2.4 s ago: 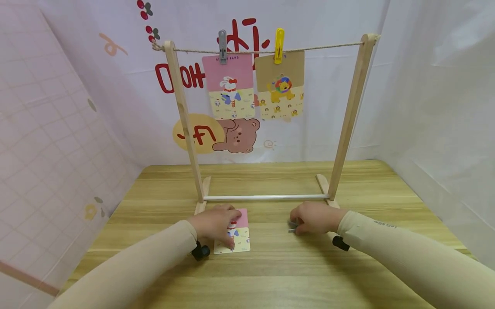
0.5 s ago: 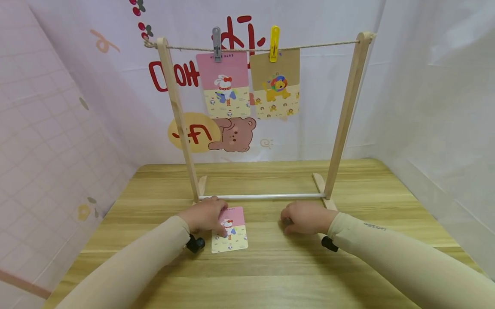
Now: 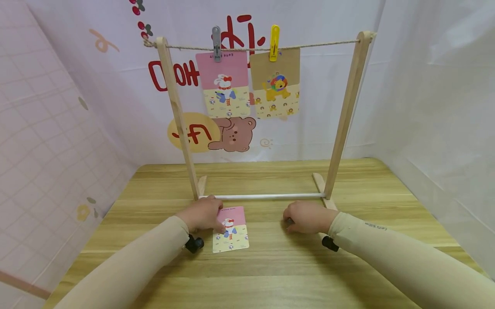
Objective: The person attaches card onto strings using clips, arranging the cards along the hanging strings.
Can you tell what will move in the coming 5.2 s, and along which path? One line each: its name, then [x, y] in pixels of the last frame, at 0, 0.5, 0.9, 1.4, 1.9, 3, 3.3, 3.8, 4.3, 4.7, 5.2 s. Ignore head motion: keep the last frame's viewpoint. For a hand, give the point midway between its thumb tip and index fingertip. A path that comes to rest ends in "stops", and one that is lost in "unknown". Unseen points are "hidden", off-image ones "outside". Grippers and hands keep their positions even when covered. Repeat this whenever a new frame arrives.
pink and yellow bunny card: [230, 229] [232, 229] [233, 230] [234, 233] [237, 230] [247, 214] [249, 206] [251, 197] [251, 186] [251, 177] [256, 167]
gray clothespin: [288, 221] [288, 221] [288, 222] [288, 223] [288, 222] [289, 211] [289, 205] [287, 193] [286, 182] [285, 174] [286, 165]
left hand: [225, 225] [223, 225] [223, 227] [225, 227] [229, 221] [237, 200] [239, 196] [242, 192] [242, 184] [242, 177] [247, 168]
right hand: [288, 230] [289, 230] [289, 231] [288, 230] [288, 230] [291, 218] [289, 210] [288, 195] [289, 183] [290, 176] [292, 167]

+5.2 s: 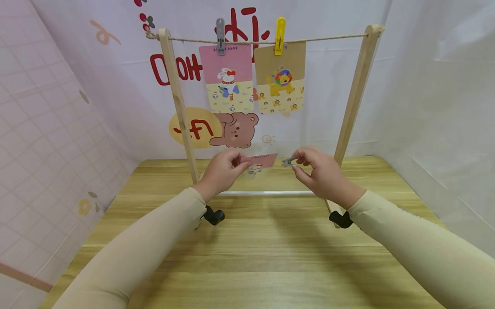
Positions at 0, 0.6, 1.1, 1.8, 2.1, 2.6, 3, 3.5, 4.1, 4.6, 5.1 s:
pink and yellow bunny card: [259, 164] [268, 155] [277, 146] [291, 127] [301, 113] [313, 92] [317, 80] [320, 72] [322, 69] stops
gray clothespin: [289, 162] [295, 151] [306, 140] [320, 119] [330, 103] [344, 75] [349, 51] [352, 36] [350, 29] [347, 31] [346, 32]
left hand: [249, 165] [258, 156] [268, 146] [282, 125] [291, 108] [304, 83] [311, 68] [315, 60] [319, 54] stops
right hand: [295, 164] [303, 153] [314, 141] [330, 119] [343, 103] [357, 72] [363, 46] [366, 29] [361, 20] [359, 20] [356, 20]

